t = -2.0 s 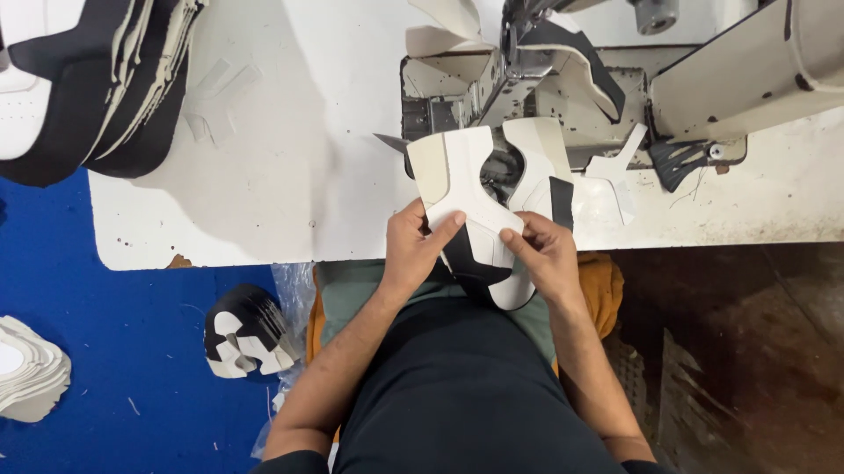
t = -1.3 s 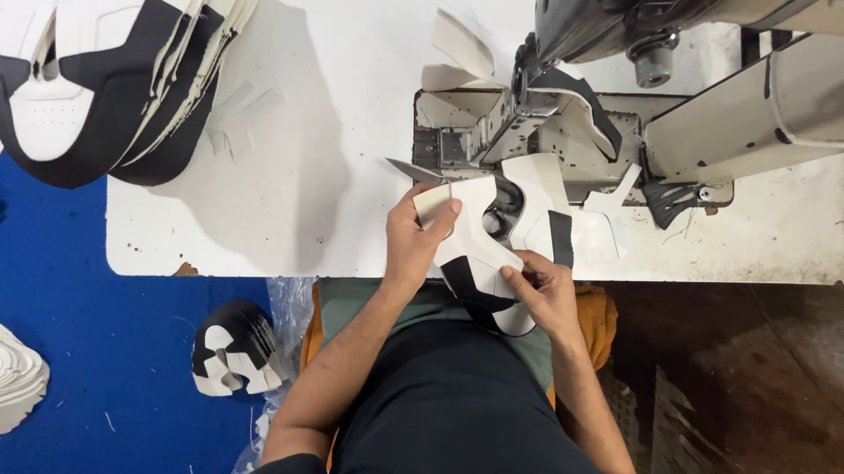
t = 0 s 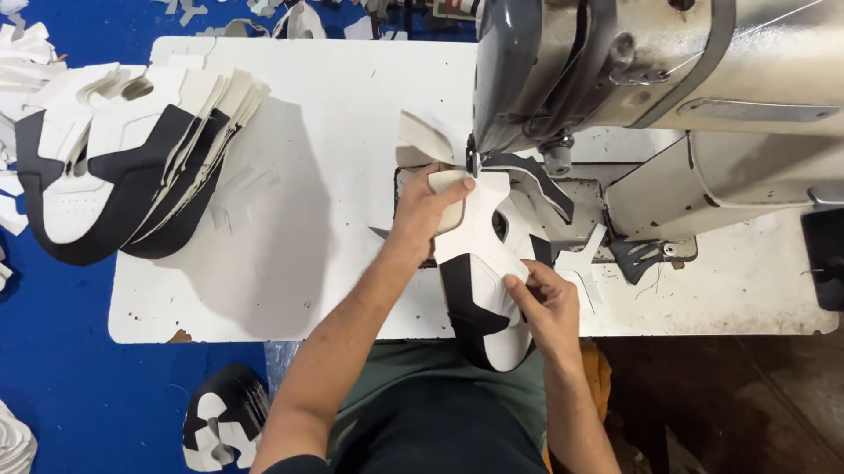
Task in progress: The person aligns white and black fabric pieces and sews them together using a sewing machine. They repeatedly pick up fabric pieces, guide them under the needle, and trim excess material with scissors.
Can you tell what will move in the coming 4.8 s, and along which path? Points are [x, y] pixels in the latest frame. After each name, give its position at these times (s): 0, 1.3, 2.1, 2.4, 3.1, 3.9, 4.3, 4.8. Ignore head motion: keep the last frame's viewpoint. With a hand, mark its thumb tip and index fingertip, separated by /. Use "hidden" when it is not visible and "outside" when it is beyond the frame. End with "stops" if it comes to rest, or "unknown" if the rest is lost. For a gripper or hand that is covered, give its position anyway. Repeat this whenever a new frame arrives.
black and white shoe upper: [485, 263] [487, 251] [488, 237] [482, 227] [471, 221] [466, 217] [467, 213] [467, 210]
left hand: [470, 183]/[471, 173] [457, 210]/[459, 194] [460, 167]/[457, 159] [459, 153]/[459, 142] [469, 192]/[453, 167] [462, 186]/[450, 157] [464, 192]/[447, 152] [468, 197]/[449, 163]
right hand: [507, 278]/[507, 265] [507, 260]/[506, 251] [509, 225]/[506, 217] [499, 221]/[496, 214] [482, 220]/[474, 227] [471, 210]/[460, 226] [470, 229]/[460, 220] [475, 209]/[466, 230]

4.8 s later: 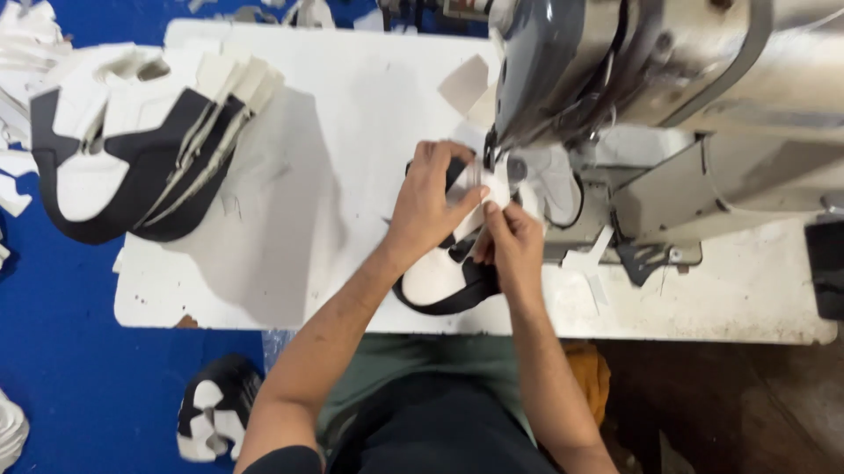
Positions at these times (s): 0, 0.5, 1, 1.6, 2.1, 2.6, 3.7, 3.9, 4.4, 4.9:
black and white shoe upper: [477, 208] [470, 205] [469, 202] [484, 206] [494, 204] stops
black and white shoe upper: [440, 105] [440, 105] [440, 105] [440, 105] [440, 105] [440, 105] [317, 175] [270, 170] [261, 177] [239, 13]
black-handled scissors: [402, 232] [402, 232] [402, 232] [402, 232] [402, 232] [402, 232] [437, 264] [438, 292] [393, 285] [428, 269]
left hand: [484, 195]/[467, 160] [473, 184]/[462, 161] [474, 165]/[460, 145] [460, 187]/[444, 178] [466, 189]/[452, 182] [467, 194]/[451, 177] [356, 193]/[339, 177] [329, 212]/[306, 197] [321, 223]/[298, 216] [382, 135]/[365, 108]
right hand: [489, 208]/[479, 228] [483, 195]/[472, 218] [482, 174]/[468, 205] [758, 206]/[819, 189] [731, 237]/[809, 197] [744, 235]/[818, 195] [461, 289]/[470, 268] [455, 311]/[460, 303] [400, 296]/[419, 297] [461, 274]/[465, 260]

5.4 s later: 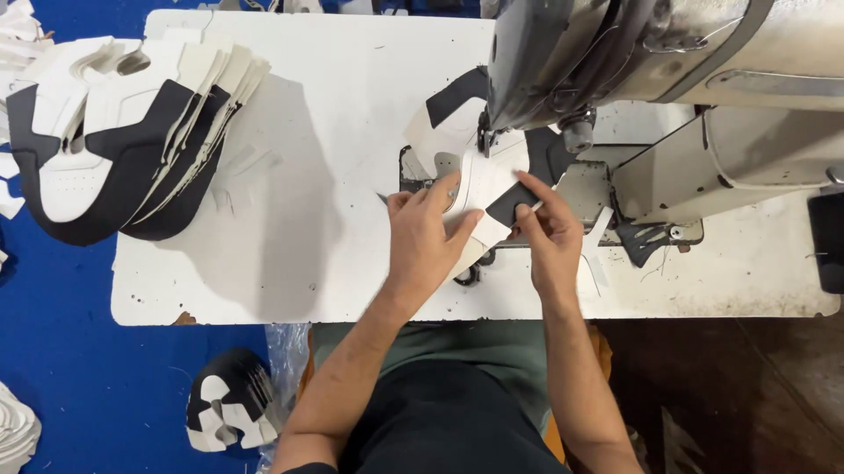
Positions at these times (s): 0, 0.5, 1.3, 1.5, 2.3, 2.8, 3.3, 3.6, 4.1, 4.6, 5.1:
black and white shoe upper: [485, 174] [485, 162] [479, 137] [477, 136] [479, 131] [502, 147] [513, 148] [509, 152] [508, 152] [508, 142] [513, 143]
left hand: [481, 216]/[459, 176] [478, 211]/[459, 176] [490, 173]/[467, 142] [487, 170]/[466, 138] [489, 166]/[469, 128] [483, 147]/[475, 111] [486, 168]/[479, 153] [471, 204]/[463, 193] [477, 160]/[481, 176] [475, 140]/[478, 156] [457, 171]/[461, 168]
right hand: [520, 206]/[523, 176] [513, 205]/[517, 172] [520, 167]/[522, 139] [523, 164]/[522, 137] [513, 146]/[514, 132] [514, 153]/[518, 139] [516, 165]/[524, 143] [514, 167]/[522, 143] [512, 167]/[520, 144] [594, 178]/[594, 152] [744, 180]/[839, 160]

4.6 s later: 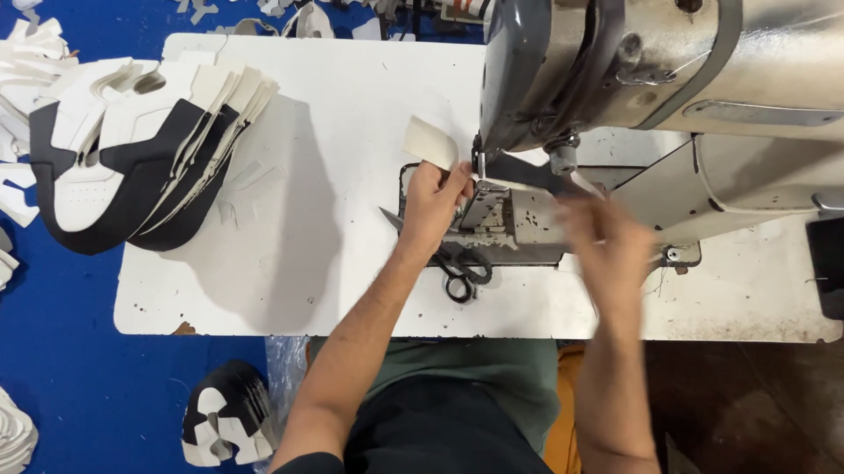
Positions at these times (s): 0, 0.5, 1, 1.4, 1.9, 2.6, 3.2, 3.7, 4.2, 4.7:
black and white shoe upper: [100, 151] [100, 151] [100, 151] [100, 151] [100, 151] [100, 151] [82, 152] [381, 284] [453, 275] [470, 282]
left hand: [468, 163]/[471, 179] [451, 192]/[455, 189] [440, 280]/[443, 281] [425, 266]/[426, 271] [411, 286]/[414, 289] [371, 257]/[370, 251] [93, 162]/[1, 170] [320, 310]/[316, 284] [421, 298]/[418, 284] [292, 237]/[259, 216]
right hand: [581, 202]/[581, 177] [732, 206]/[819, 189] [518, 302]/[513, 289] [491, 304]/[497, 289] [486, 321]/[488, 307] [497, 281]/[489, 275] [480, 285]/[472, 279] [482, 336]/[478, 309] [471, 310]/[487, 274] [474, 304]/[480, 284]

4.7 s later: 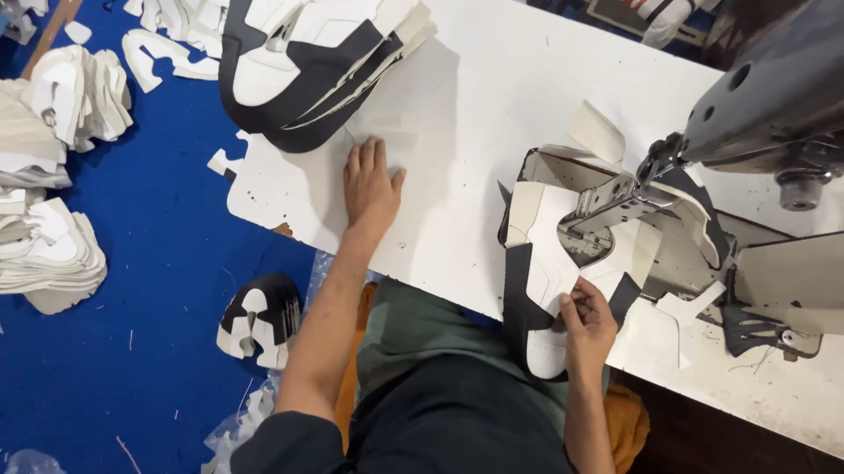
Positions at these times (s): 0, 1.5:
left hand: [404, 173]/[381, 141] [382, 148]/[354, 142]

